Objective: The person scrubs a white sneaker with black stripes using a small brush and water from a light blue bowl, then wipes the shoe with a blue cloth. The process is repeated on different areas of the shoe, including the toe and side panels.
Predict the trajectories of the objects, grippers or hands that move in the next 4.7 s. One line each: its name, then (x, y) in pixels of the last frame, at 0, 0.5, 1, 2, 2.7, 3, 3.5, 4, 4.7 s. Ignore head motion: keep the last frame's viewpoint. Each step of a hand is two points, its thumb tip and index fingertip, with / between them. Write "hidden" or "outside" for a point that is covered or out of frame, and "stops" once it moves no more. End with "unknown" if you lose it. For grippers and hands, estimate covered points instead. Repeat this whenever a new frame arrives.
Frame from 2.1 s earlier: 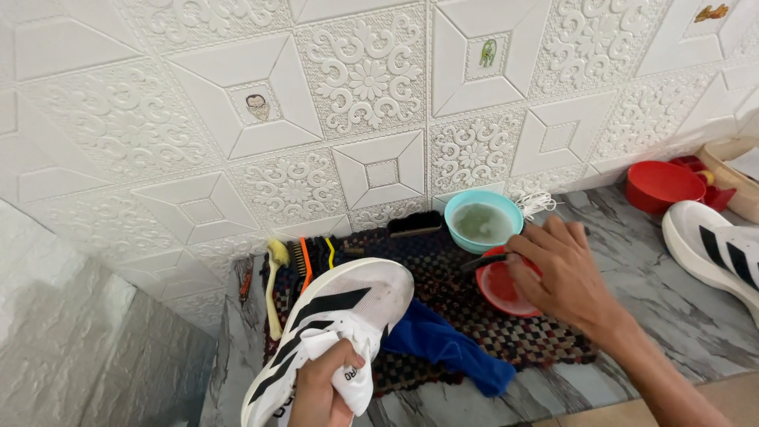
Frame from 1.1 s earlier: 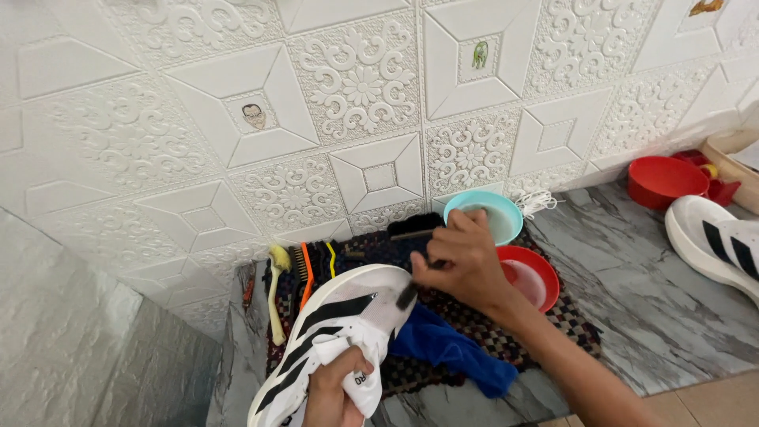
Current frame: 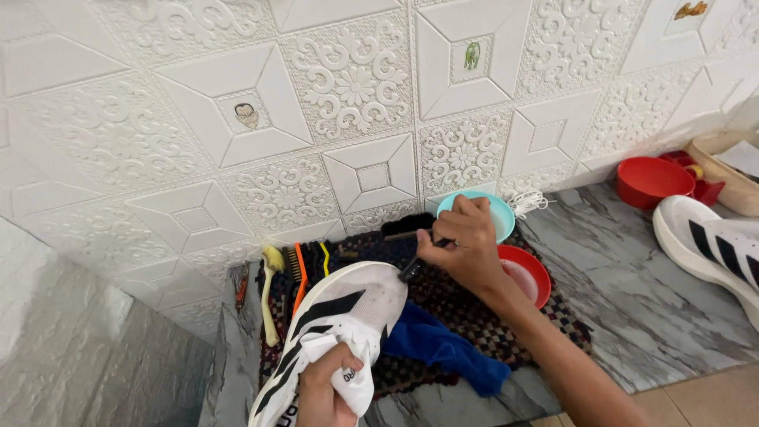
white sneaker with black stripes: (330, 339) (328, 338) (332, 335) (312, 342) (306, 346) (314, 348) (323, 344) stops
small black brush: (432, 248) (429, 253) (422, 262) (499, 213) (518, 263) (481, 250) (428, 261) (422, 246) (419, 257)
left hand: (356, 354)/(341, 361) (354, 355)/(344, 362) (360, 351)/(348, 360) (345, 371)/(334, 371) (331, 357)/(311, 368) (350, 358)/(330, 347) (351, 360)/(340, 367) (346, 358)/(334, 371) (347, 356)/(330, 367)
right hand: (418, 236)/(444, 255) (414, 239)/(441, 258) (407, 242)/(437, 264) (502, 213)/(498, 207) (537, 271)/(531, 252) (506, 257)/(487, 246) (411, 283)/(428, 270) (405, 274)/(421, 260) (398, 276)/(425, 263)

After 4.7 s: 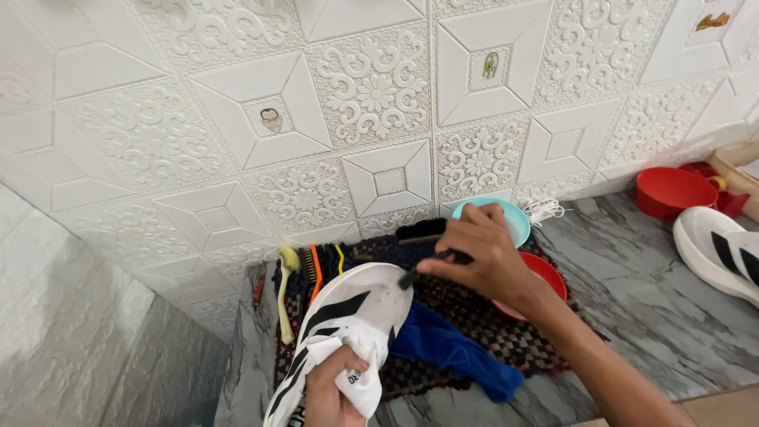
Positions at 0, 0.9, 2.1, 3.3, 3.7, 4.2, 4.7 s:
white sneaker with black stripes: (342, 340) (339, 337) (278, 352) (294, 348) (300, 351) (326, 357) (324, 352)
small black brush: (436, 259) (429, 279) (394, 274) stops
blue cloth: hidden hidden (440, 345) (436, 347) (436, 343) (414, 335) (392, 347)
left hand: (362, 355)/(345, 365) (366, 351)/(352, 357) (298, 355)/(291, 335) (315, 357)/(302, 354) (325, 361)/(313, 361) (363, 383)/(350, 375) (364, 375)/(348, 378)
right hand: (416, 277)/(442, 266) (414, 283)/(437, 270) (467, 346)/(451, 326) (459, 339)/(453, 337) (469, 307)/(464, 302) (398, 303)/(401, 287) (386, 302)/(392, 295)

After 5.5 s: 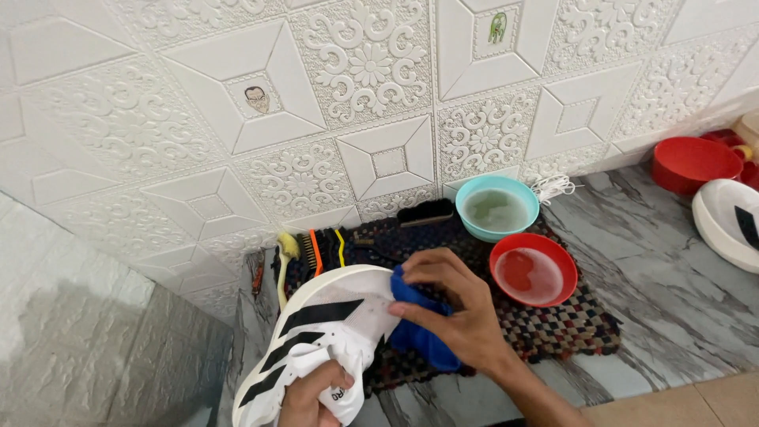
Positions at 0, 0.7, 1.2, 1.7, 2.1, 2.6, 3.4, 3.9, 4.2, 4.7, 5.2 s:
white sneaker with black stripes: (314, 345) (309, 355) (311, 348) (310, 366) (284, 357) (282, 350) (295, 336) (305, 327) (312, 323) (315, 321) (362, 343)
small black brush: (391, 255) (391, 255) (391, 255) (391, 255) (391, 255) (391, 255) (398, 266) (402, 261) (409, 262) (501, 199) (540, 226)
blue cloth: (420, 325) (425, 326) (441, 334) (433, 354) (417, 334) (422, 344) stops
left hand: (356, 396)/(345, 389) (346, 401)/(345, 394) (348, 396)/(340, 386) (345, 408)/(349, 394) (333, 411)/(331, 401) (304, 376)/(302, 350) (289, 346)/(277, 348) (296, 342)/(289, 336) (305, 336)/(295, 334) (314, 334)/(297, 336) (337, 352)/(347, 323)
right hand: (394, 309)/(405, 286) (407, 317)/(405, 296) (434, 307)/(423, 303) (391, 306)/(380, 291) (419, 322)/(412, 308) (439, 289)/(440, 290) (417, 280)/(416, 265) (413, 281)/(413, 270) (419, 267)/(421, 266) (505, 202)/(508, 200) (550, 223)/(562, 217)

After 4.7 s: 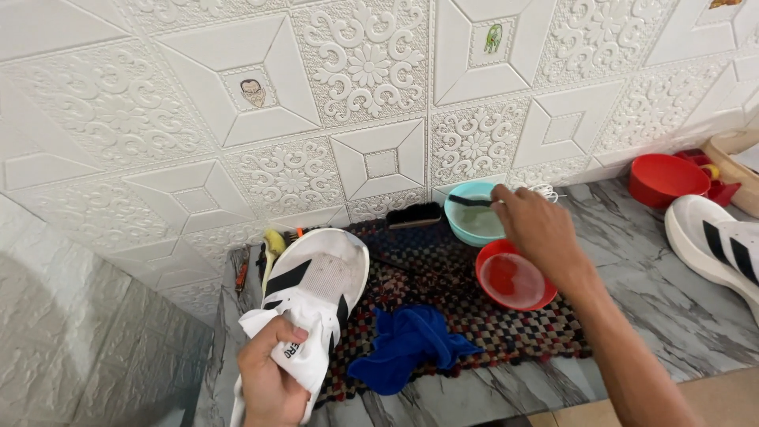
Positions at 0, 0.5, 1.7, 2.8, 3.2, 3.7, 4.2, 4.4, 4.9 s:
white sneaker with black stripes: (302, 318) (349, 341) (346, 319) (356, 314) (355, 310) (358, 306) stops
small black brush: (489, 203) (525, 230) (494, 252) (424, 232) (457, 186) (504, 207) (531, 231) (531, 260) (523, 243)
left hand: (301, 331)/(283, 333) (323, 349)/(335, 321) (346, 325)/(342, 297) (361, 317)/(362, 302) (350, 313)/(355, 293) (347, 309)/(348, 299) (348, 309)/(354, 286) (352, 310)/(359, 291) (356, 307)/(353, 306)
right hand: (492, 206)/(495, 204) (535, 227)/(546, 223) (506, 258)/(507, 251) (398, 249)/(420, 228) (451, 195)/(469, 183) (510, 210)/(504, 203) (545, 236)/(544, 227) (540, 267)/(542, 250) (545, 257)/(530, 239)

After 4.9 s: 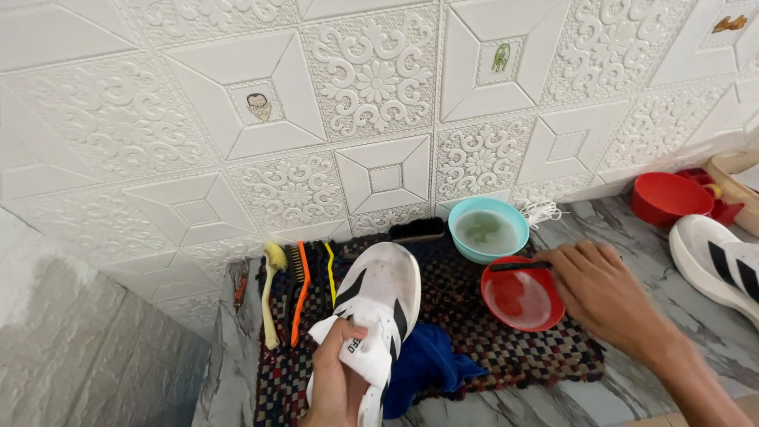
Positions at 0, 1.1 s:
small black brush: (534, 264) (443, 220)
left hand: (361, 327)/(358, 326) (379, 336)/(364, 340)
right hand: (554, 277)/(539, 259) (417, 206)/(445, 229)

